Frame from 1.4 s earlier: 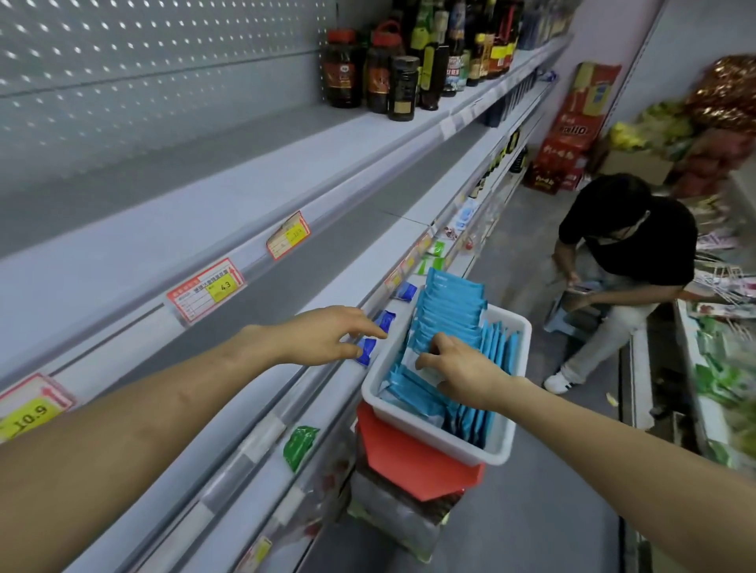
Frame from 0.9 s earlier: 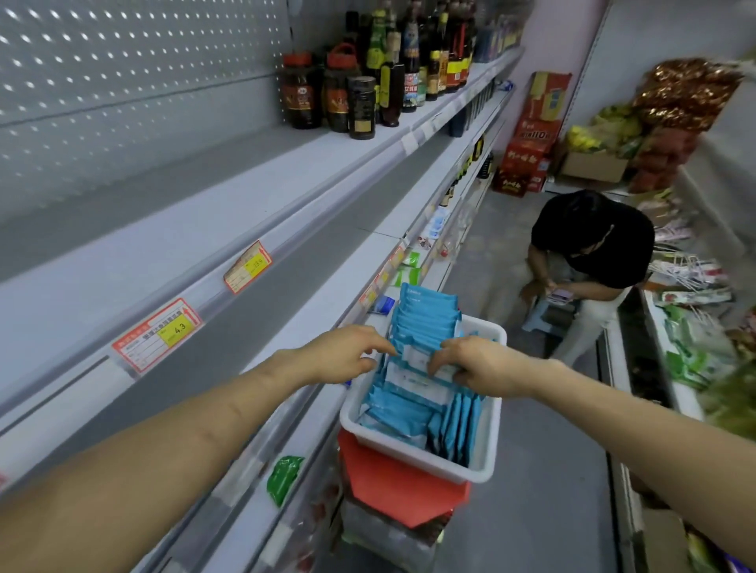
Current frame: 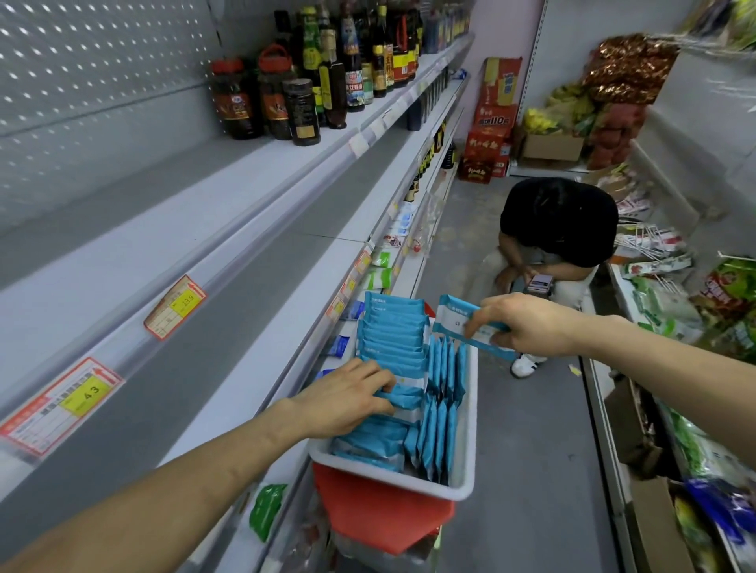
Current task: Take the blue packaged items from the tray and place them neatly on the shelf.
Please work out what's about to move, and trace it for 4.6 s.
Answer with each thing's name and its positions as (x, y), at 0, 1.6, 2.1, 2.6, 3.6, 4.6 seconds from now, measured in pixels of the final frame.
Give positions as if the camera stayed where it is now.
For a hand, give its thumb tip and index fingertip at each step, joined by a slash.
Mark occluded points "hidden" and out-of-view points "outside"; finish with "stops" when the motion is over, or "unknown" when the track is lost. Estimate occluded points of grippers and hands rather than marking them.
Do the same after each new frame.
blue and white wipes packet: (472, 327) (76, 214) outside hidden hidden hidden
blue and white wipes packet: (392, 396) outside hidden hidden hidden hidden
left hand: (374, 406)/(397, 404) outside unknown
right hand: (496, 340)/(466, 335) (132, 223)/(67, 229) outside unknown

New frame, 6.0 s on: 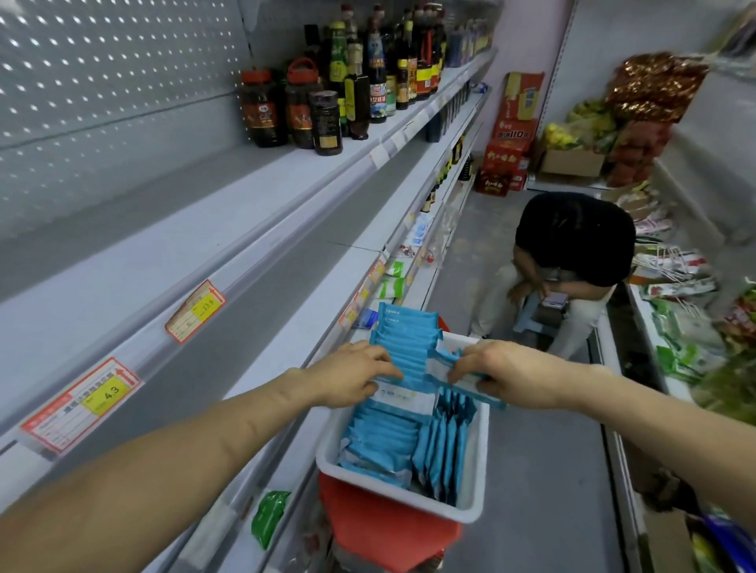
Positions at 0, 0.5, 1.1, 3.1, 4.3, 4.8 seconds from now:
blue and white wipes packet: (463, 376) (514, 385) (392, 292) hidden hidden hidden
blue and white wipes packet: (400, 398) (406, 402) (304, 293) hidden hidden hidden
left hand: (375, 382)/(402, 369) (383, 411)/(414, 414) (266, 303)/(312, 300) unknown
right hand: (485, 382)/(451, 379) (526, 391)/(492, 384) (405, 287)/(372, 290) outside (158, 282)/(127, 275) (397, 372)/(380, 360)

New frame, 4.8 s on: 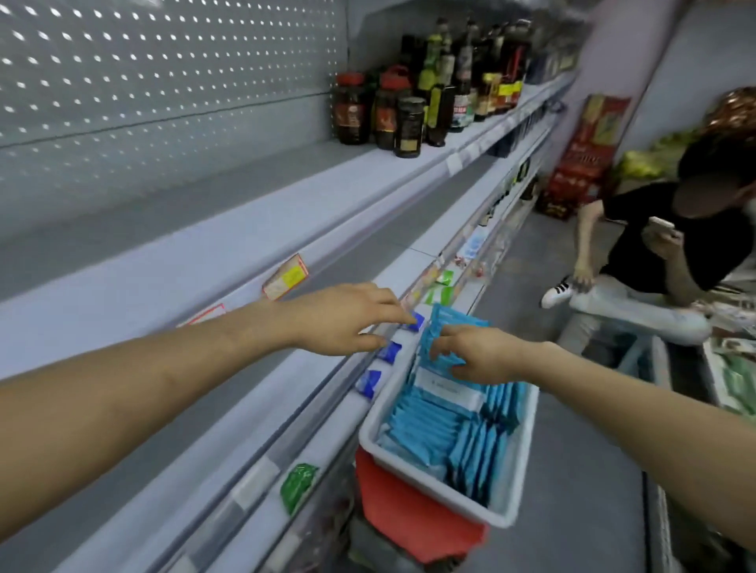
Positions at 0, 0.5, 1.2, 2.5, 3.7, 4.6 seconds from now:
blue and white wipes packet: (449, 391) (447, 384) (493, 376) (440, 223) outside outside
blue and white wipes packet: hidden hidden (451, 383) (404, 273) hidden hidden
left hand: (386, 339)/(413, 317) (387, 360)/(412, 342) (428, 372)/(447, 367) (365, 273)/(413, 273) unknown
right hand: (451, 369)/(434, 356) (465, 401)/(443, 390) (521, 391)/(491, 386) (458, 235)/(424, 232) outside outside

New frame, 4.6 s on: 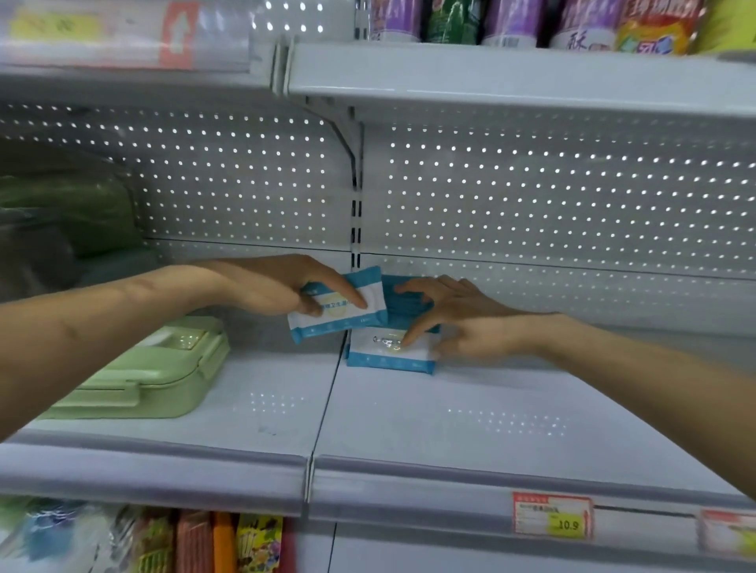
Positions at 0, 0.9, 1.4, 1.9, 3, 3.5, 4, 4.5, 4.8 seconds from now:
blue and white wipes packet: (338, 305) (400, 354) hidden hidden hidden hidden hidden hidden hidden
left hand: (335, 319)/(373, 312) (430, 338)/(465, 341) outside outside outside outside outside outside outside
right hand: (437, 350)/(404, 342) (567, 366)/(542, 369) outside outside outside outside unknown

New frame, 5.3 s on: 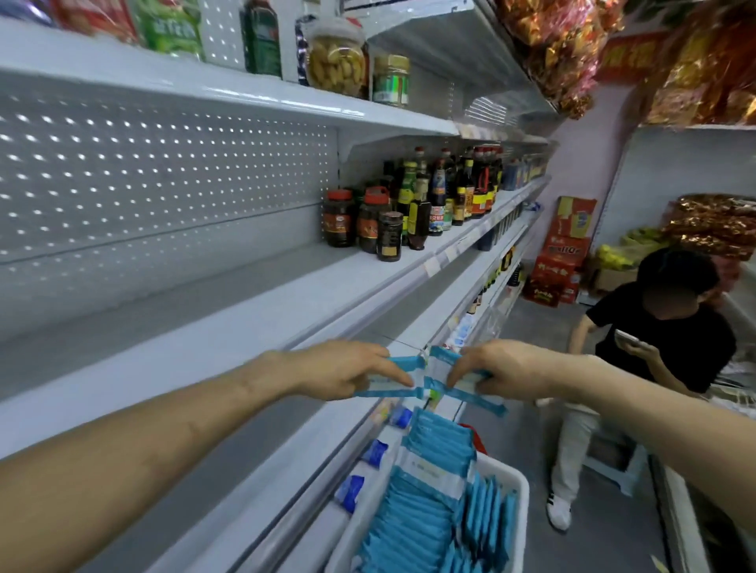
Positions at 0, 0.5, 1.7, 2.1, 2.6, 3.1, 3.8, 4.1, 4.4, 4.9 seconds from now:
blue and white wipes packet: (465, 380) (237, 294) outside hidden hidden hidden hidden hidden hidden hidden
blue and white wipes packet: (389, 377) (86, 343) outside outside outside outside stops
blue and white wipes packet: (430, 474) (430, 474) (430, 474) (430, 474) (430, 474) (430, 474) (430, 474) (424, 472) (431, 469) (529, 446)
left hand: (355, 378)/(406, 376) (49, 351)/(128, 327) unknown
right hand: (476, 384)/(443, 379) (256, 298)/(212, 306) outside outside outside (277, 371)/(250, 359) (451, 480)/(429, 458) (440, 481)/(415, 470) (454, 478)/(425, 473) (545, 459)/(515, 446)

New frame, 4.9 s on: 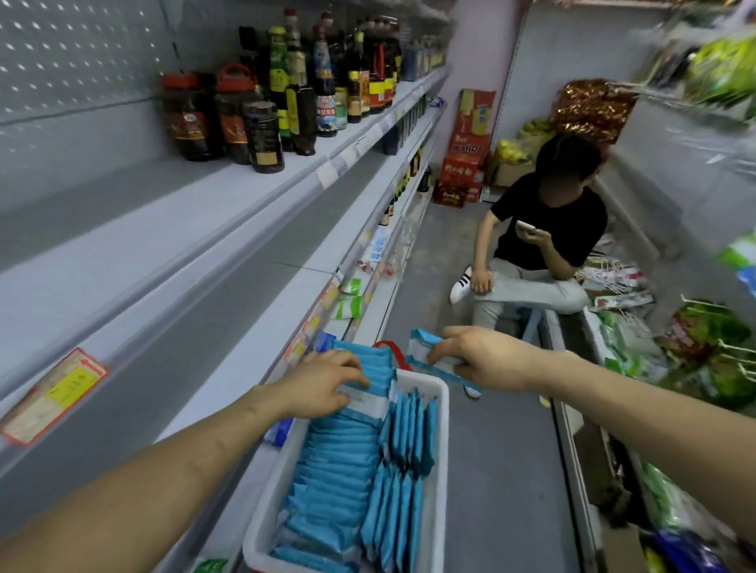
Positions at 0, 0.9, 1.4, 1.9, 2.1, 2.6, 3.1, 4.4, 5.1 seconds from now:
blue and white wipes packet: (444, 359) (431, 356) (215, 260) outside hidden hidden hidden hidden hidden
blue and white wipes packet: (358, 404) (354, 398) (119, 353) hidden hidden hidden hidden hidden hidden
left hand: (347, 397)/(368, 383) (324, 396)/(356, 394) (86, 362)/(157, 328) unknown
right hand: (460, 366)/(431, 361) (442, 355)/(410, 352) (253, 260)/(199, 269) outside unknown

